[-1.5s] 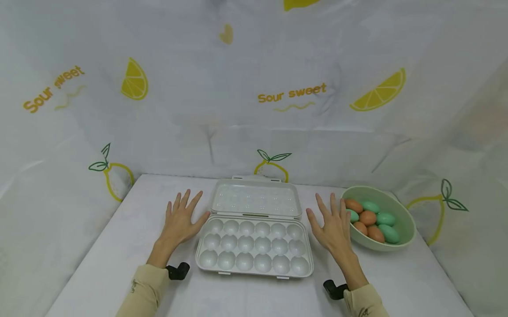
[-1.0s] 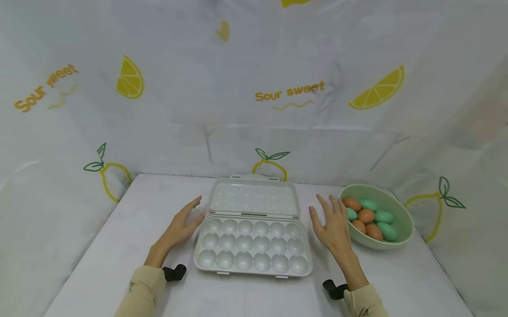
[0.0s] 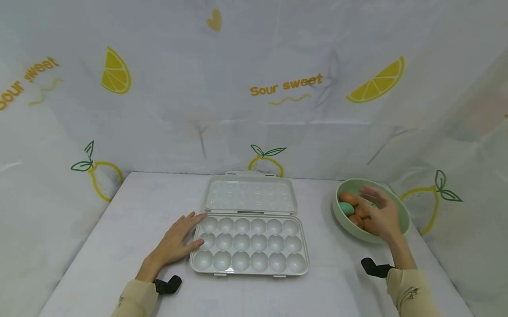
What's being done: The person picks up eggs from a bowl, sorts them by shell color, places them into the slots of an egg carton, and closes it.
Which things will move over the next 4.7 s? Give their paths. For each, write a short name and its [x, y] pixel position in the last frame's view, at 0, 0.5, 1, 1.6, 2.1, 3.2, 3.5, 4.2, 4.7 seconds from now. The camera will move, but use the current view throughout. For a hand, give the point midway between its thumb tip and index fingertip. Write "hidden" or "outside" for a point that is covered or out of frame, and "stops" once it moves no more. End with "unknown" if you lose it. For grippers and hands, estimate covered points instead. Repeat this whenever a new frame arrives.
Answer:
green egg: [346, 209] [346, 209] [346, 208] [345, 204] [345, 191] [221, 213] [214, 217] [209, 223] [209, 224]
right hand: [367, 193] [351, 203] [347, 209] [349, 204] [351, 190] [223, 212] [215, 218] [209, 225] [221, 218]

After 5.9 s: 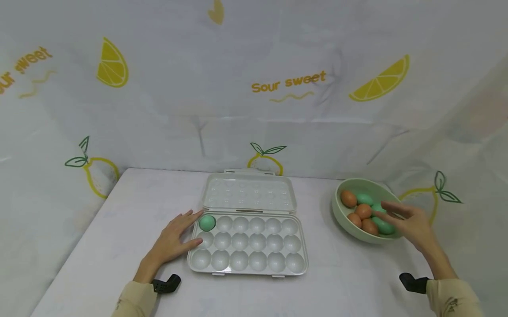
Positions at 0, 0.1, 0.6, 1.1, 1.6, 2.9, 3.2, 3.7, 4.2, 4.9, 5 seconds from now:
green egg: [383, 225] [383, 225] [383, 225] [380, 224] [375, 220] [318, 196] [285, 199] [246, 208] [223, 221] stops
right hand: [388, 211] [390, 213] [390, 221] [386, 224] [381, 221] [324, 195] [290, 199] [250, 210] [226, 222] stops

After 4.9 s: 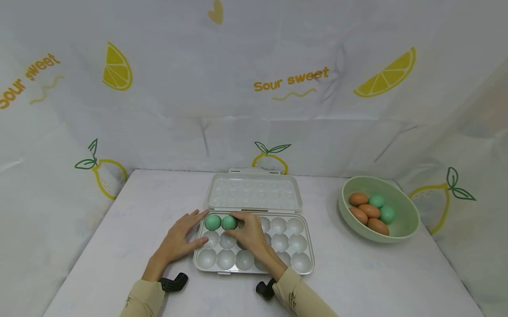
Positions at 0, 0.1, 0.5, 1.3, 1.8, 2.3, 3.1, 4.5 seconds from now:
green egg: [387, 214] [387, 214] [387, 214] [387, 214] [387, 214] [386, 213] [384, 210] [370, 193]
right hand: [231, 224] [231, 225] [239, 219] [370, 196] [395, 203] [399, 209] [397, 211] [377, 194]

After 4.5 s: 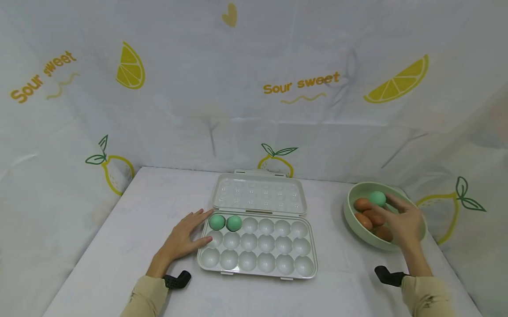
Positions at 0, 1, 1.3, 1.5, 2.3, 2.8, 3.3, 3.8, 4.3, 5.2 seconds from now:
green egg: [377, 199] [284, 209] [267, 216] [259, 219] [250, 224] stops
right hand: [384, 200] [289, 211] [271, 218] [263, 221] [253, 226] [253, 226] [276, 211] [364, 193] [387, 198] [391, 204]

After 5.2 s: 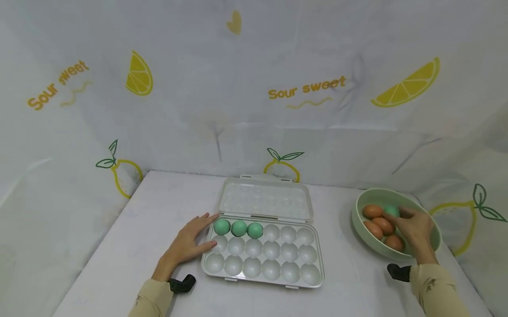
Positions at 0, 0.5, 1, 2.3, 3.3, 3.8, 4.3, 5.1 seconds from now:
green egg: [391, 212] [392, 213] [394, 212] [305, 214] [272, 231] stops
right hand: [402, 211] [403, 212] [403, 212] [309, 215] [275, 233] [275, 233] [276, 233] [348, 202]

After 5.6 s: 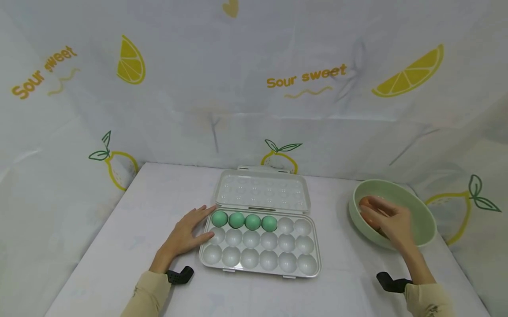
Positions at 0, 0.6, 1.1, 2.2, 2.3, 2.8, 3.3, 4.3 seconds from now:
brown egg: hidden [370, 218] [370, 218] [375, 211] [376, 209] [350, 201] [299, 210] [224, 230]
right hand: [374, 204] [378, 218] [376, 219] [383, 210] [384, 208] [358, 200] [305, 210] [226, 232]

